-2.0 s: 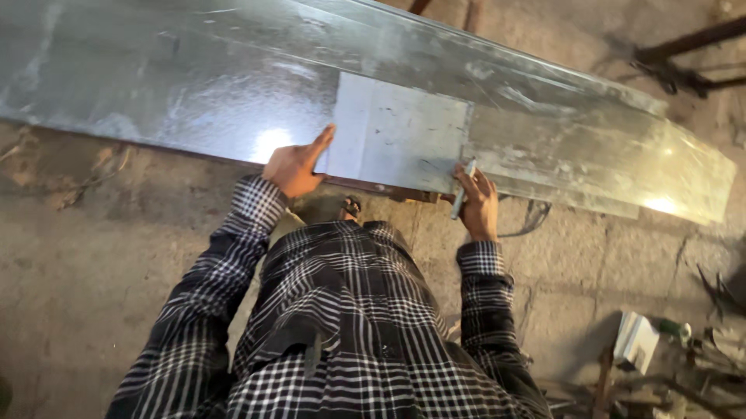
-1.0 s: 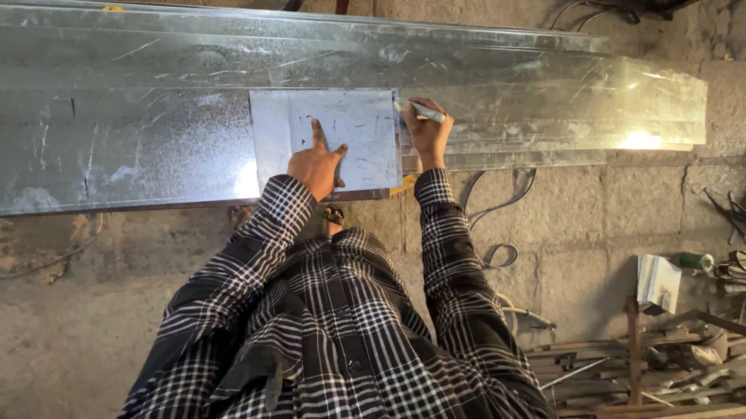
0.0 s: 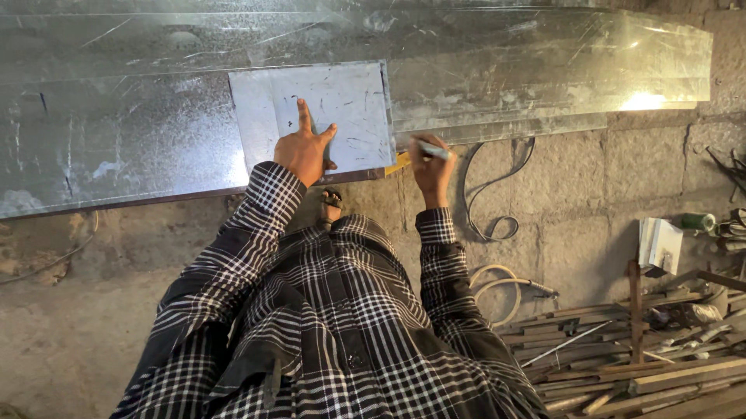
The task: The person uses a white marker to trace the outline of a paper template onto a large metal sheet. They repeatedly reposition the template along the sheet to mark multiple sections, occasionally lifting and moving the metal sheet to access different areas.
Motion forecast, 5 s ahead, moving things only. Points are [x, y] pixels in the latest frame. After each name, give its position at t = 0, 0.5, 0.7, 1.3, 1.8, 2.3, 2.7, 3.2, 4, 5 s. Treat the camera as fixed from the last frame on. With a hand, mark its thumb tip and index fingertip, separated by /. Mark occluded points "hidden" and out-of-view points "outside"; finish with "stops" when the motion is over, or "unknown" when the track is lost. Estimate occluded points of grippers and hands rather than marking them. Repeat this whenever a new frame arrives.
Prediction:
pale rectangular template: [311, 121] [308, 127] [304, 125] [308, 126] [298, 125] [300, 122] [299, 122] [299, 129] [280, 183] outside
white marker: [429, 148] [398, 167] [393, 169] [395, 170] [415, 155] [411, 157] [411, 160] [409, 159] [344, 210] outside
orange-handled snips: hidden hidden hidden hidden hidden hidden hidden hidden [195, 294] outside
left hand: [307, 156]/[334, 124] [270, 192]/[250, 132] [246, 197]/[229, 141] [251, 195]/[239, 140] [299, 178]/[291, 133] [293, 165]/[300, 134] [304, 170]/[300, 136] [281, 174]/[262, 166] [174, 297]/[158, 274] outside
right hand: [414, 140]/[417, 133] [382, 174]/[387, 156] [381, 174]/[382, 157] [381, 174]/[385, 160] [405, 152]/[405, 145] [395, 153]/[397, 149] [396, 155]/[399, 148] [391, 159]/[396, 141] [342, 192]/[330, 187] outside

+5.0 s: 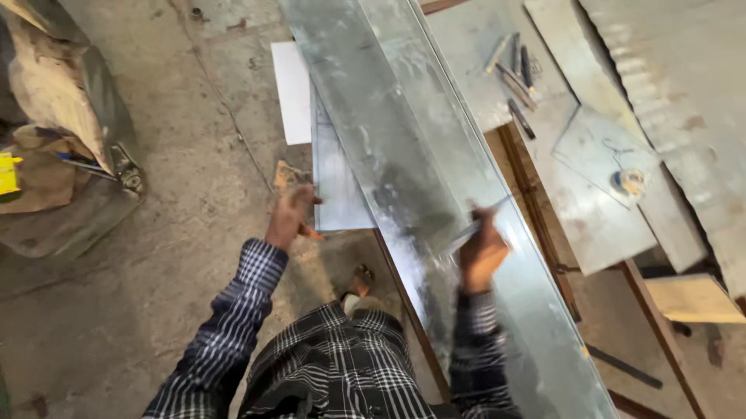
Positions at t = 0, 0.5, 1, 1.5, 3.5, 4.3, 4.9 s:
pale rectangular template: [478, 227] [289, 178] [356, 179] stops
white marker: [467, 344] [363, 229] [513, 240] [513, 245] hidden hidden outside
long galvanized metal strip: [390, 175] [390, 175] [390, 175] [418, 120] outside [625, 318] [618, 286]
orange-handled snips: [310, 230] [337, 213] [359, 199] [376, 188] outside [453, 329] [517, 284]
left hand: [307, 189]/[315, 187] [274, 184]/[278, 184] [355, 169]/[337, 174] [376, 153]/[379, 155] outside [501, 327]/[505, 331] [552, 323]/[535, 328]
right hand: [482, 219]/[476, 207] [350, 230]/[361, 210] [500, 236]/[521, 226] [514, 229]/[519, 231] outside outside [649, 415]/outside

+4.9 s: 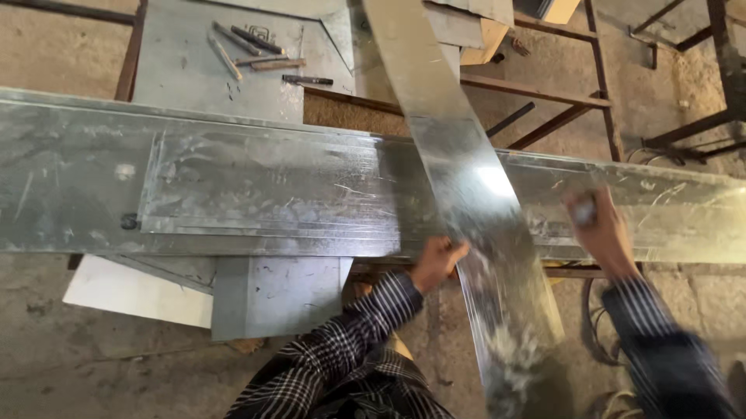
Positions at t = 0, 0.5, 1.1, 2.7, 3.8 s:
white marker: [584, 212] [593, 305] [441, 195] [432, 205] [452, 250]
long galvanized metal strip: [466, 192] [496, 251] [365, 228] hidden [245, 128]
long galvanized metal strip: [385, 192] [385, 192] [385, 192] [385, 192] [495, 220]
orange-handled snips: [426, 245] [422, 186] [336, 374] hidden [302, 273]
left hand: [469, 244]/[466, 258] [434, 156]/[433, 166] [291, 353]/[319, 342] unknown
right hand: [570, 214]/[586, 206] [559, 301]/[563, 303] [413, 202]/[423, 201] [409, 200]/[428, 199] [432, 260]/[459, 229]

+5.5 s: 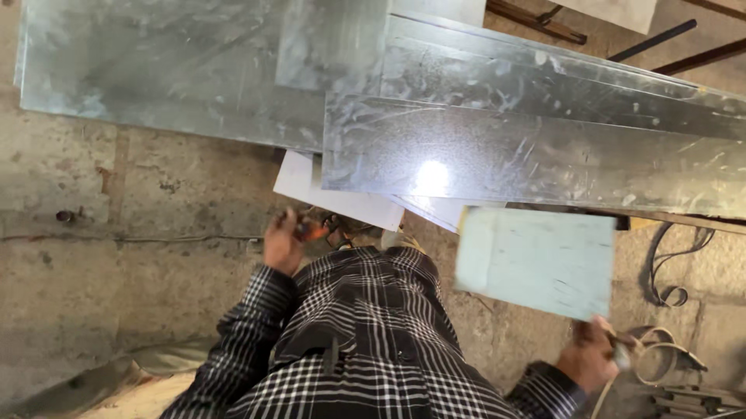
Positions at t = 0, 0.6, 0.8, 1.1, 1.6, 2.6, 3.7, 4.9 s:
pale rectangular template: [534, 262] [365, 144] [365, 144] [365, 144] [364, 141] [354, 144] [349, 145] [341, 145]
white marker: [618, 349] [463, 220] [484, 216] [443, 213] [424, 184] [424, 182] [422, 193] [414, 193]
orange-handled snips: [310, 230] [282, 203] [271, 194] hidden hidden hidden hidden hidden
left hand: [292, 212]/[297, 213] [280, 199]/[273, 185] [281, 190]/[262, 176] [260, 175]/[235, 163] [313, 172]/[300, 177] [303, 192]/[289, 191] [296, 194]/[286, 175] [288, 191]/[280, 173]
right hand: [595, 320]/[616, 328] [484, 211]/[475, 212] [496, 201]/[486, 211] [438, 196]/[452, 195] [400, 201]/[419, 163] [406, 201]/[415, 170] [410, 202]/[412, 173] [395, 196]/[405, 177]

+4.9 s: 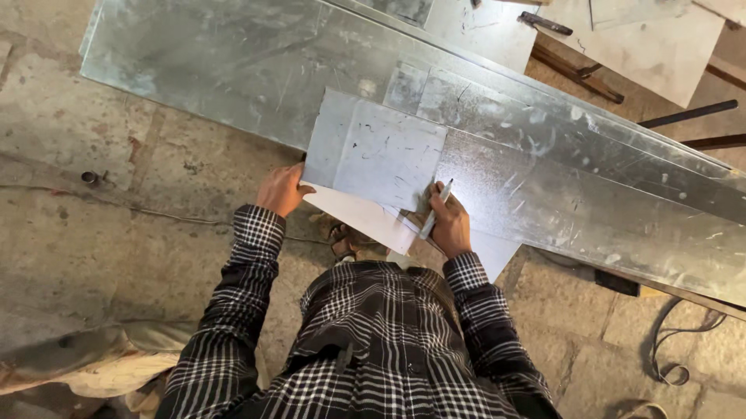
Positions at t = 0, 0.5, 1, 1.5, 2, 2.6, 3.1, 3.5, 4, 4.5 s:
pale rectangular template: [373, 151] [372, 144] [371, 145] [368, 138] [371, 136] [371, 135] [371, 134] [372, 133] [416, 146] [492, 172]
white marker: [436, 209] [437, 206] [439, 206] [473, 141] [468, 143] [456, 191] [457, 197] [449, 200] [537, 216] [557, 225]
orange-handled snips: hidden hidden hidden [330, 142] [337, 146] [340, 146] [341, 144] [341, 143] [365, 159] [414, 162]
left hand: [312, 187]/[307, 168] [310, 180]/[304, 170] [309, 182]/[300, 171] [389, 180]/[395, 135] [388, 177]/[400, 137] [393, 178]/[403, 135] [393, 175]/[402, 135] [394, 173]/[403, 133] [430, 187]/[432, 145] [451, 217]/[465, 168]
right hand: [417, 209]/[430, 193] [421, 208]/[430, 184] [420, 209]/[433, 186] [462, 131]/[464, 129] [452, 138]/[457, 137] [447, 184]/[449, 178] [442, 189]/[446, 186] [438, 193]/[443, 189] [518, 218]/[535, 195] [536, 238]/[548, 216]

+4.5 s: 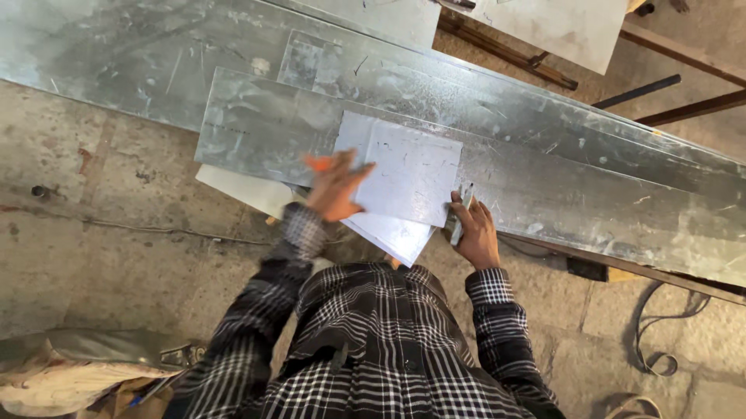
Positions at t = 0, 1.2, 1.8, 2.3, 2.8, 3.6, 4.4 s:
pale rectangular template: [399, 168] [386, 159] [391, 157] [378, 154] [365, 156] [362, 153] [360, 150]
white marker: [462, 215] [458, 207] [459, 210] [475, 193] [463, 153] [451, 201] [443, 203]
orange-handled snips: [317, 163] [281, 155] [284, 152] [283, 147] [326, 152] stops
left hand: [362, 215]/[369, 165] [329, 202]/[316, 143] [329, 199]/[319, 142] [339, 199]/[341, 151] [378, 197]/[391, 159] [375, 194]/[387, 157] [376, 192]/[386, 154]
right hand: [444, 229]/[452, 206] [438, 219]/[448, 199] [440, 218]/[449, 203] [468, 187]/[465, 175] [449, 146]/[451, 141] [438, 194]/[441, 188] [431, 196]/[435, 189]

